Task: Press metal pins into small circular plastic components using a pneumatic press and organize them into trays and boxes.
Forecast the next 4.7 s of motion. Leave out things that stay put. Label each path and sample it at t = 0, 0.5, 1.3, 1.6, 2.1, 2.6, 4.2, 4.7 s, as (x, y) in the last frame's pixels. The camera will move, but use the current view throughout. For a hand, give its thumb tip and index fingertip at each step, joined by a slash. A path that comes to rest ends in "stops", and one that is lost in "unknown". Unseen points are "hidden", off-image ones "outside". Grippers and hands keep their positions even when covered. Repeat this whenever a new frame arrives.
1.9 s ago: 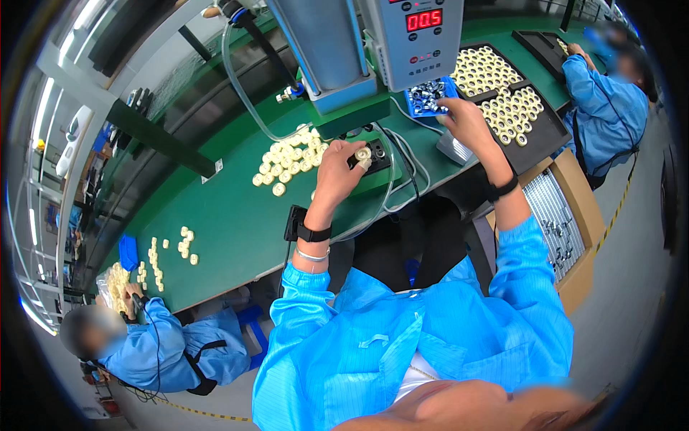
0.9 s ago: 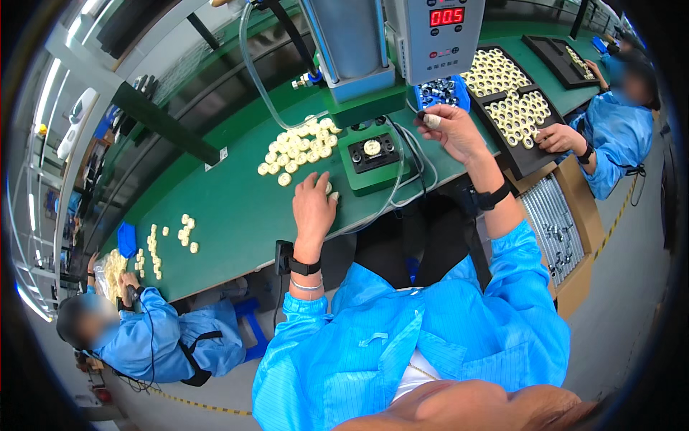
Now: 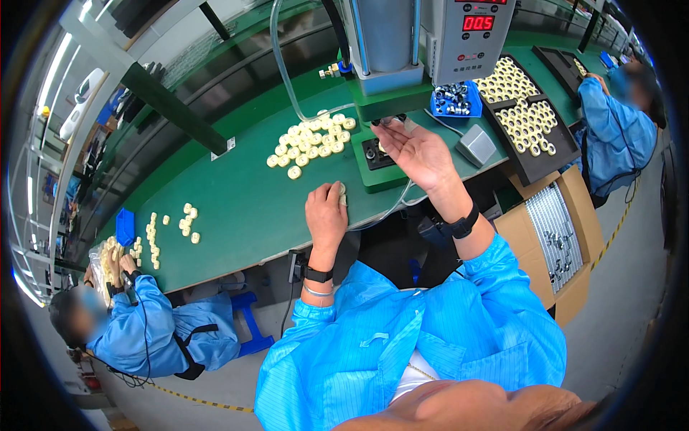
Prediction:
cream plastic ring: (383, 145) (383, 145) (383, 145) (383, 145) (386, 131) (511, 159) (520, 161) hidden
right hand: (406, 121)/(388, 120) (438, 136)/(433, 126) (466, 156)/(469, 132) (463, 149)/(471, 123) (385, 140)/(383, 121) (513, 167)/(516, 149) (526, 166)/(520, 156) (498, 157)/(496, 142)

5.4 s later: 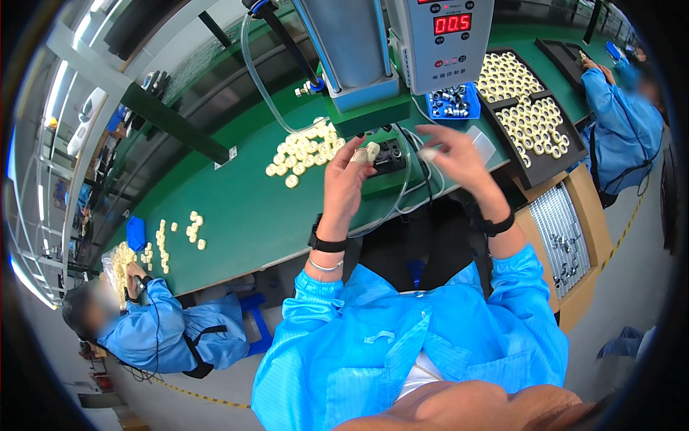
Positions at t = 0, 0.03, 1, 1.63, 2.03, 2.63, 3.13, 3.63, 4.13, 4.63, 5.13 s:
left hand: (365, 154)/(365, 138) (365, 155)/(367, 139) (307, 194)/(296, 177) (307, 195)/(299, 181) (305, 197)/(298, 181) (381, 146)/(375, 133) (381, 129)/(379, 118) (366, 133)/(366, 125) (371, 134)/(372, 124) (372, 161)/(375, 150) (369, 165)/(380, 148)
right hand: (425, 154)/(421, 129) (411, 162)/(408, 133) (395, 164)/(380, 142) (386, 178)/(376, 151) (389, 182)/(378, 140) (436, 140)/(434, 114) (457, 150)/(453, 130) (464, 157)/(458, 142) (460, 160)/(454, 146) (461, 162)/(455, 149) (454, 109)/(450, 100)

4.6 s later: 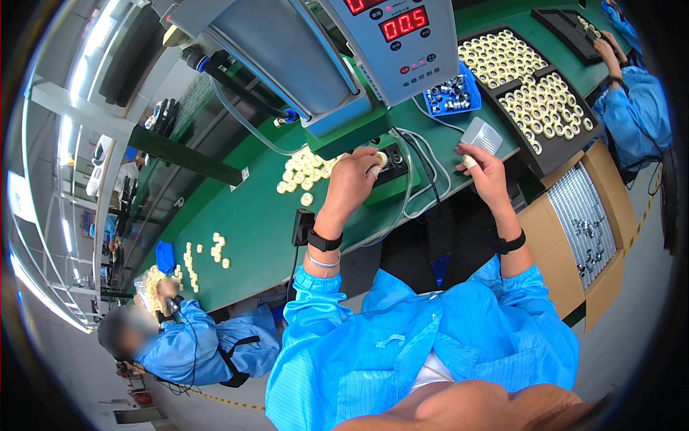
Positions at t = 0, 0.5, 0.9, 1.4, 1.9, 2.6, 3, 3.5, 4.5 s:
cream plastic ring: (380, 159) (379, 163) (373, 167) (356, 174) stops
small metal sleeve: hidden hidden hidden hidden hidden (450, 93) (399, 132) (363, 145) hidden
left hand: (375, 170)/(377, 158) (372, 174)/(381, 155) (380, 167)/(382, 154) (365, 181)/(361, 156) (315, 206)/(312, 191) (332, 221)/(329, 204) stops
right hand: (468, 158)/(460, 145) (454, 103)/(449, 95) (450, 98)/(447, 98) (454, 93)/(448, 88) (451, 103)/(452, 96) (457, 96)/(452, 87) (410, 132)/(402, 121) (384, 146)/(377, 132) (469, 157)/(470, 130)

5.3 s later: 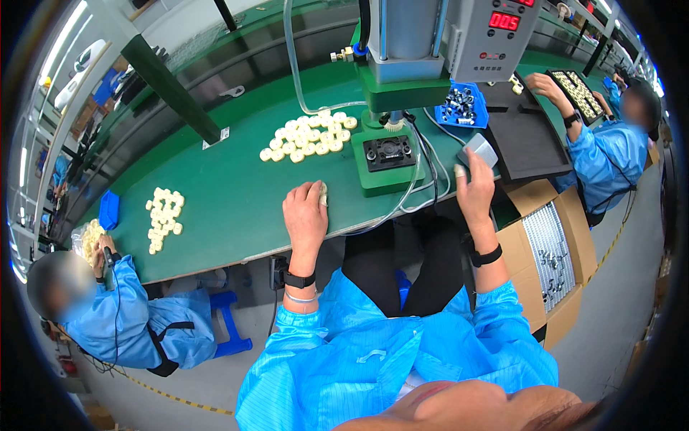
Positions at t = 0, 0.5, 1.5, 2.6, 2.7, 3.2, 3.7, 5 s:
cream plastic ring: (394, 124) (397, 122) (531, 163) (506, 103) (499, 105) hidden hidden hidden
left hand: (319, 200)/(320, 182) (317, 201)/(318, 184) (310, 204)/(312, 187) (304, 207)/(304, 187) stops
right hand: (458, 167)/(468, 146) (383, 132)/(387, 116) (523, 172)/(528, 162) (496, 108)/(496, 109) (489, 108)/(489, 108) (478, 100)/(476, 92) (478, 92)/(471, 85) (492, 95)/(489, 88)

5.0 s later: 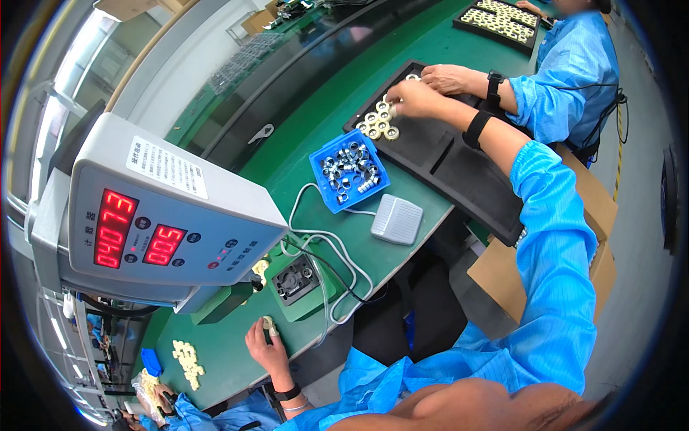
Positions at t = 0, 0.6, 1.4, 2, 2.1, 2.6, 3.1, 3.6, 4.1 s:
cream ring with metal insert: hidden hidden hidden hidden hidden (425, 108) (412, 77) (414, 78) (416, 71)
right hand: (397, 112)/(391, 105) (413, 110)/(408, 102) (411, 99)/(409, 96) (405, 151)/(390, 130) (399, 152)/(389, 133) (439, 108)/(420, 106) (423, 78)/(402, 68) (427, 80)/(410, 68) (398, 124)/(389, 115)

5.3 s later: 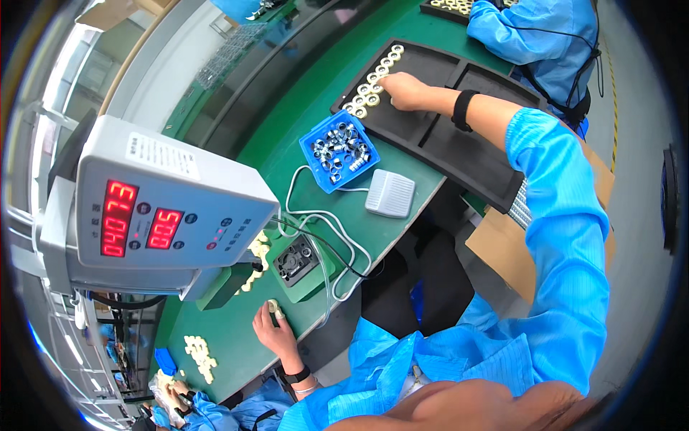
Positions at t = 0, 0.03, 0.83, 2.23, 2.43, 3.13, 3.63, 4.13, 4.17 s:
handful of metal sleeves: hidden hidden hidden (569, 230) (569, 230) (579, 228) (573, 239) (571, 248) (571, 247)
left hand: (277, 314)/(266, 304) (277, 314)/(266, 304) (281, 316)/(270, 304) (547, 236)/(559, 203) (554, 223)/(559, 194) (567, 223)/(576, 210) (564, 229)/(577, 218) (559, 237)/(565, 225) (559, 236)/(565, 224)
right hand: (394, 94)/(382, 90) (394, 96)/(383, 92) (395, 87)/(390, 80) (571, 228)/(587, 207) (566, 218)/(576, 195) (577, 228)/(582, 206) (561, 264)/(574, 222) (557, 256)/(567, 231) (557, 254)/(566, 230)

